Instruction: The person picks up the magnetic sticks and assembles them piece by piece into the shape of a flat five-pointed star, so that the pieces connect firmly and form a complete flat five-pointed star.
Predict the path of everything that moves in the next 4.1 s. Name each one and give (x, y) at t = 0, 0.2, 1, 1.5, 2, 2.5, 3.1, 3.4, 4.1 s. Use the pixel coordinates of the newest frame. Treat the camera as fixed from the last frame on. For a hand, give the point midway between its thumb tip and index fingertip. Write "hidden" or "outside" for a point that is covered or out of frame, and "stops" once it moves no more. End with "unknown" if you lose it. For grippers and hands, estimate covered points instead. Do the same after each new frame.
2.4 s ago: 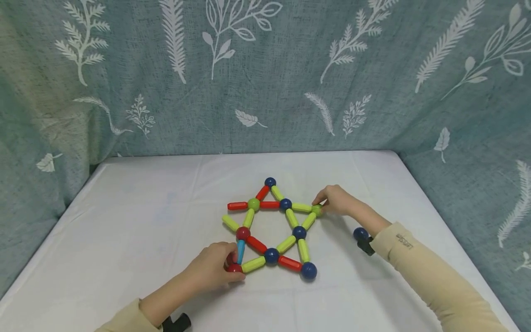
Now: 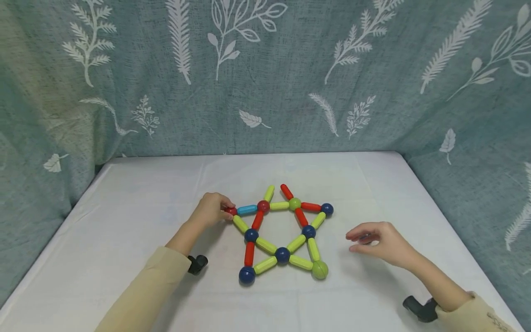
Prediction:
dark blue magnetic ball: (364, 237) (364, 237) (362, 235) (326, 204) (293, 176) (284, 181) stops
right hand: (334, 240) (348, 232) (346, 231) (314, 203) (280, 176) (272, 180) (271, 182) (272, 181) (318, 206)

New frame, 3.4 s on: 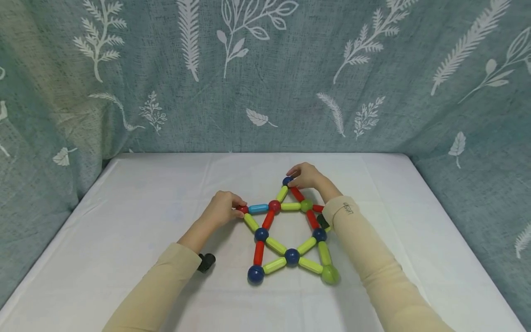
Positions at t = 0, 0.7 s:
right hand: (278, 180) (323, 207)

